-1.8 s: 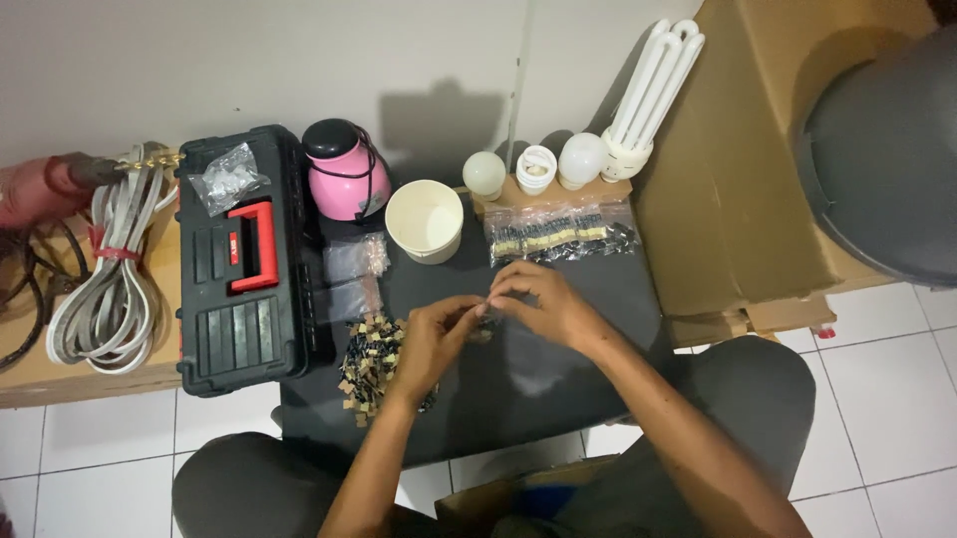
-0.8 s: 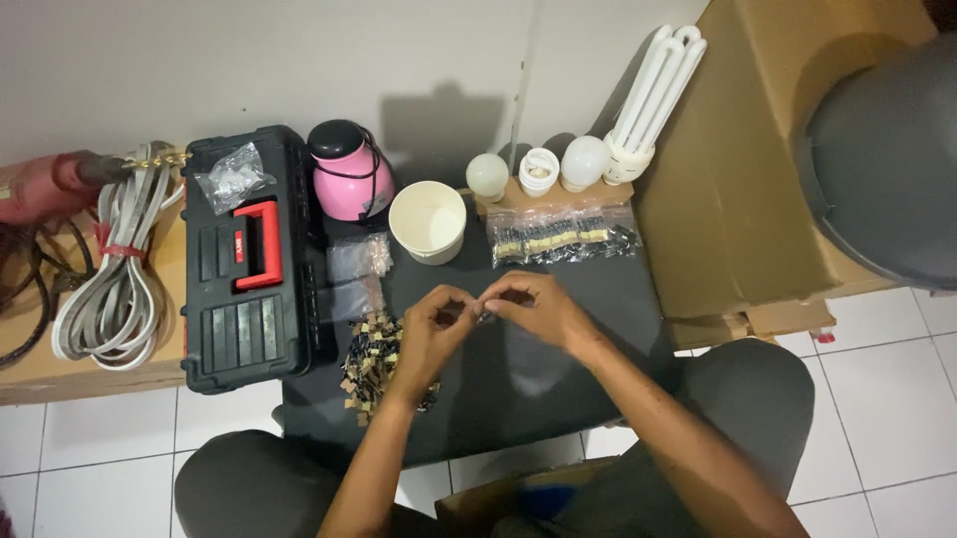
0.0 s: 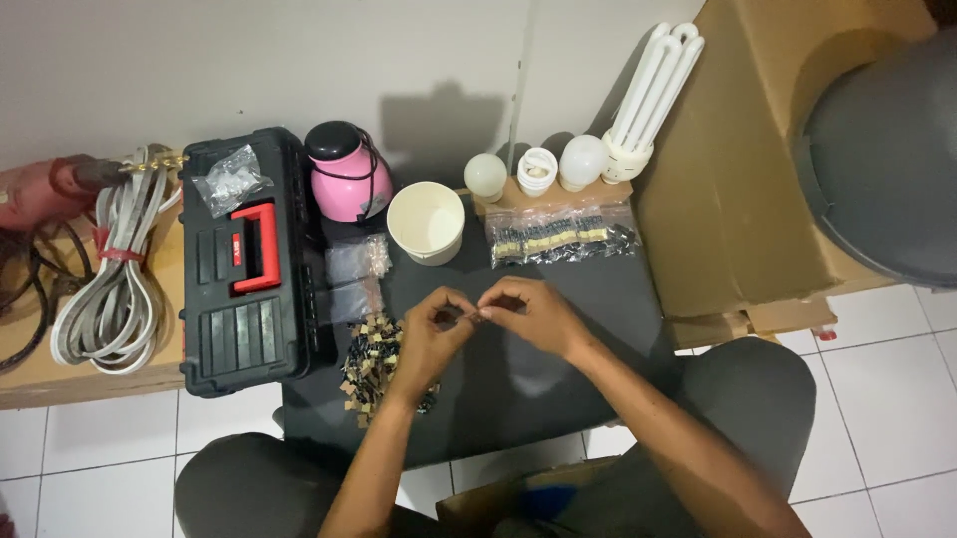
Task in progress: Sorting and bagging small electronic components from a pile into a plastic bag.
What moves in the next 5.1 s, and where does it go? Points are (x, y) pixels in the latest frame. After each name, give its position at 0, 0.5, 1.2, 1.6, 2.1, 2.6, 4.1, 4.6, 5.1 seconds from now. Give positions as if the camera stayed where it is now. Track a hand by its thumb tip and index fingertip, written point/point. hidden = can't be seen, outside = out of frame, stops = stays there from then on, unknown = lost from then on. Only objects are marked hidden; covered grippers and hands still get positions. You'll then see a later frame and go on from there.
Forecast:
left hand: (478, 317)/(476, 313) (493, 316)/(488, 314) (500, 330)/(491, 314) (496, 332)/(486, 319) (483, 318)/(484, 301) (484, 316)/(485, 304) (493, 308)/(491, 307) (501, 323)/(489, 317) (488, 316)/(479, 292)
right hand: (484, 313)/(477, 307) (491, 295)/(486, 290) (487, 307)/(485, 298) (488, 314)/(485, 301) (495, 300)/(494, 288) (492, 309)/(489, 304) (489, 307)/(488, 305) (489, 305)/(485, 298) (493, 311)/(489, 295)

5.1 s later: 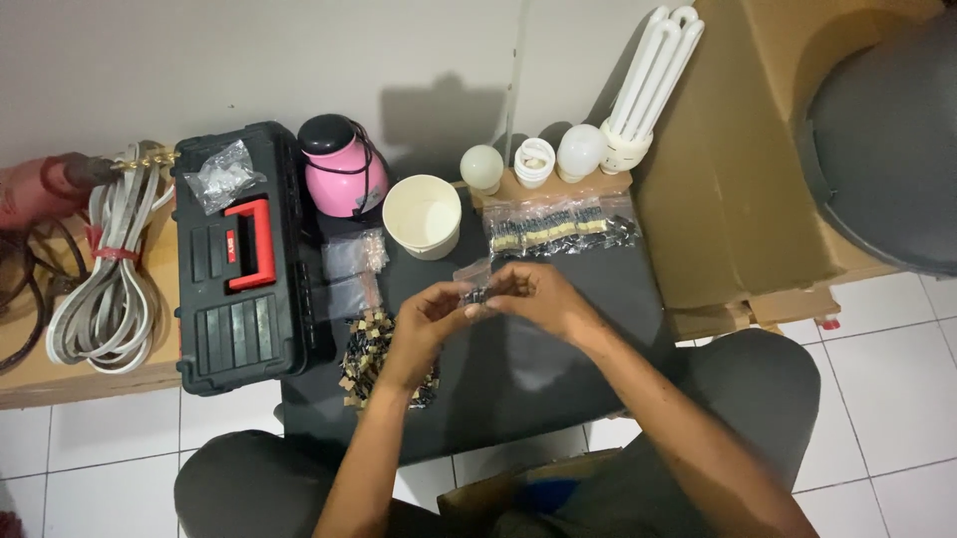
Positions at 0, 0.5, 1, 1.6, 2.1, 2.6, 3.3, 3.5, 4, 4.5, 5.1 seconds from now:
small clear zip bag of electronic components: (476, 288) (474, 304) (480, 297) (482, 307) (479, 301) (484, 291) (481, 280) (467, 281) stops
left hand: (485, 310)/(476, 287) (488, 322)/(472, 315) (487, 308)/(481, 295) (480, 297)/(478, 293) (490, 322)/(478, 320) (480, 305)/(475, 302) (480, 307)/(469, 286) (484, 306)/(465, 295) (479, 302)/(475, 288) (489, 307)/(477, 294) (483, 304)/(473, 298)
right hand: (490, 305)/(486, 289) (481, 325)/(472, 309) (481, 315)/(479, 295) (488, 296)/(484, 290) (490, 293)/(484, 287) (492, 285)/(491, 279) (506, 272)/(494, 256) (485, 303)/(481, 280) (488, 295)/(487, 282) (487, 298)/(480, 285) (476, 314)/(477, 292)

